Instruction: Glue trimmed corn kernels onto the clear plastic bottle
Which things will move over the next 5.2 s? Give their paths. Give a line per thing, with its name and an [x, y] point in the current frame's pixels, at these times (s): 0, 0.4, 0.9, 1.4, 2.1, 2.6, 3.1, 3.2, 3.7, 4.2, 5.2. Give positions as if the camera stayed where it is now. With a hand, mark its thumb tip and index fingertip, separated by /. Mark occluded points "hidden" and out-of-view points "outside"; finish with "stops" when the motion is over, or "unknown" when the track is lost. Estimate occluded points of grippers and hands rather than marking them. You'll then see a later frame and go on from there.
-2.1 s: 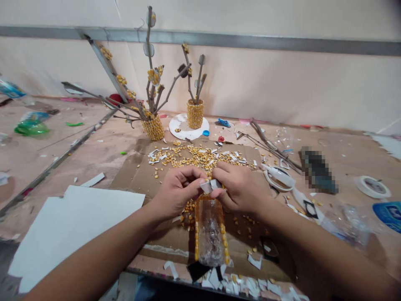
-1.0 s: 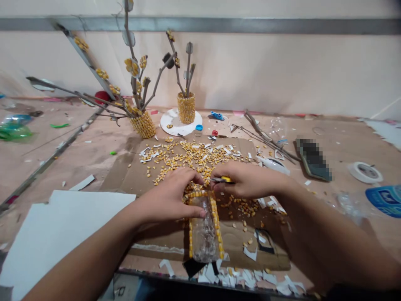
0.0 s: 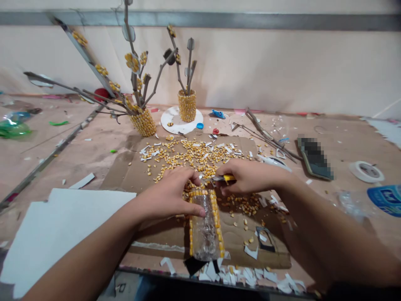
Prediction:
yellow utility knife: [228, 178] [230, 191] [232, 189] [236, 185] [227, 178] [222, 180] [218, 181] [218, 181] [217, 181] [216, 180] [238, 154]
left hand: [207, 215]/[198, 189] [201, 213]/[197, 193] [199, 214]/[194, 194] [198, 214]/[192, 195] [201, 219]/[196, 196] [201, 219]/[198, 198] [202, 218]/[197, 198] [201, 218]/[196, 197] [202, 218]/[199, 195] [204, 217]/[201, 194] [187, 212]/[195, 187]
right hand: [227, 192]/[224, 192] [237, 201]/[223, 202] [242, 193]/[232, 196] [236, 193]/[235, 192] [213, 187]/[211, 193] [206, 192]/[206, 193] [205, 193]/[203, 182] [204, 194]/[203, 182] [202, 192]/[203, 181] [204, 188]/[204, 179] [234, 159]/[233, 156]

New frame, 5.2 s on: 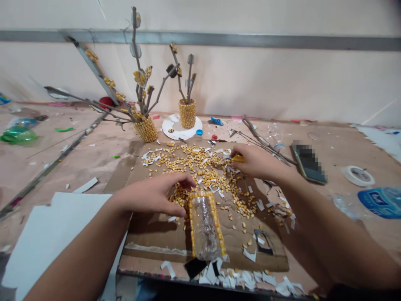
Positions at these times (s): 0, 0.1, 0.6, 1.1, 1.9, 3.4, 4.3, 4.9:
yellow utility knife: [236, 159] [233, 162] [230, 170] stops
small white glue bottle with yellow label: hidden hidden hidden hidden [240, 163] [234, 190] [235, 194] [239, 201]
left hand: [188, 214]/[195, 190] [188, 219]/[194, 195] [208, 219]/[199, 199] [207, 219]/[202, 198] [183, 210]/[194, 199] [199, 206]/[203, 200] stops

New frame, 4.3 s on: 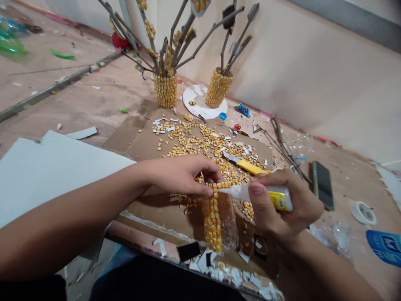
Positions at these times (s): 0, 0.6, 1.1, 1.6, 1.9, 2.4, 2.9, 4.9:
small white glue bottle with yellow label: [264, 196] [268, 206] [271, 214] [270, 219] [269, 223] [266, 230] [265, 233] hidden
right hand: [247, 184]/[251, 188] [246, 194]/[253, 191] [248, 202]/[255, 201] unknown

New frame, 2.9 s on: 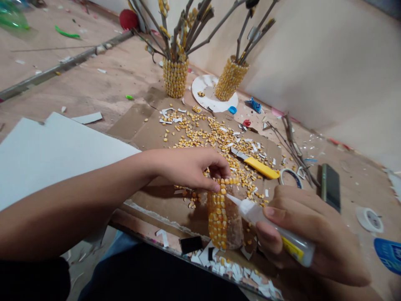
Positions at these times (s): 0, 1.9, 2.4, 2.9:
small white glue bottle with yellow label: [281, 234] hidden hidden [274, 272]

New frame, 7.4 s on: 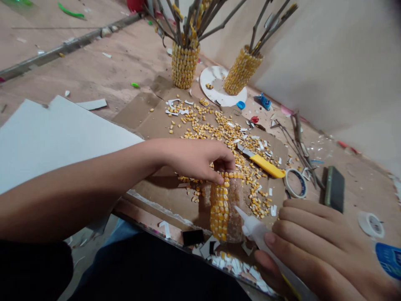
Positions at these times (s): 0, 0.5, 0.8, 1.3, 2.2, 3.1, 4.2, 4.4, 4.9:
clear plastic bottle partly covered with corn kernels: [227, 207] [226, 204] [224, 201] [226, 200] [220, 200] stops
yellow utility knife: [262, 162] [262, 162] [262, 162] [262, 162] [263, 158] [303, 133] [334, 140] [310, 142] [269, 165]
small white glue bottle with yellow label: [279, 259] [330, 168] [291, 156] [292, 158] hidden hidden hidden hidden [355, 178]
left hand: [223, 183]/[227, 180] [219, 180]/[224, 175] [218, 174]/[224, 172] [222, 170]/[229, 166] [214, 165]/[225, 162] [204, 140]/[210, 147] [204, 151]/[201, 154] [229, 141]/[221, 152] [258, 152]/[247, 159]
right hand: [264, 239]/[249, 241] [328, 165]/[339, 163] [280, 151]/[288, 153] [286, 156]/[285, 149] [268, 164]/[268, 158] [298, 139]/[288, 139] [324, 146]/[308, 144] [284, 149]/[280, 142] [255, 162]/[246, 153]

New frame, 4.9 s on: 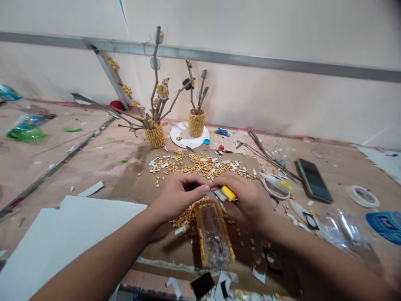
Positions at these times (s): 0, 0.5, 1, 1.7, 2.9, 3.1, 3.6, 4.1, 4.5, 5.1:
yellow utility knife: [227, 193] [227, 188] [226, 188] [224, 188] [231, 188] [233, 195] [231, 191] [232, 192] [231, 189] [224, 201]
left hand: [215, 188]/[214, 193] [210, 184]/[205, 187] [209, 182]/[205, 187] [209, 184]/[205, 187] [214, 189]/[209, 194] [214, 194]/[213, 198] [211, 187]/[211, 189] [213, 188]/[210, 190] [190, 197]/[203, 190] [198, 208]/[205, 205]
right hand: [221, 193]/[209, 191] [216, 189]/[223, 192] [217, 191]/[222, 194] [216, 191]/[222, 194] [215, 189]/[215, 185] [216, 195]/[210, 197] [214, 188]/[210, 187] [217, 191]/[208, 191] [216, 189]/[214, 194] [218, 207]/[216, 211]

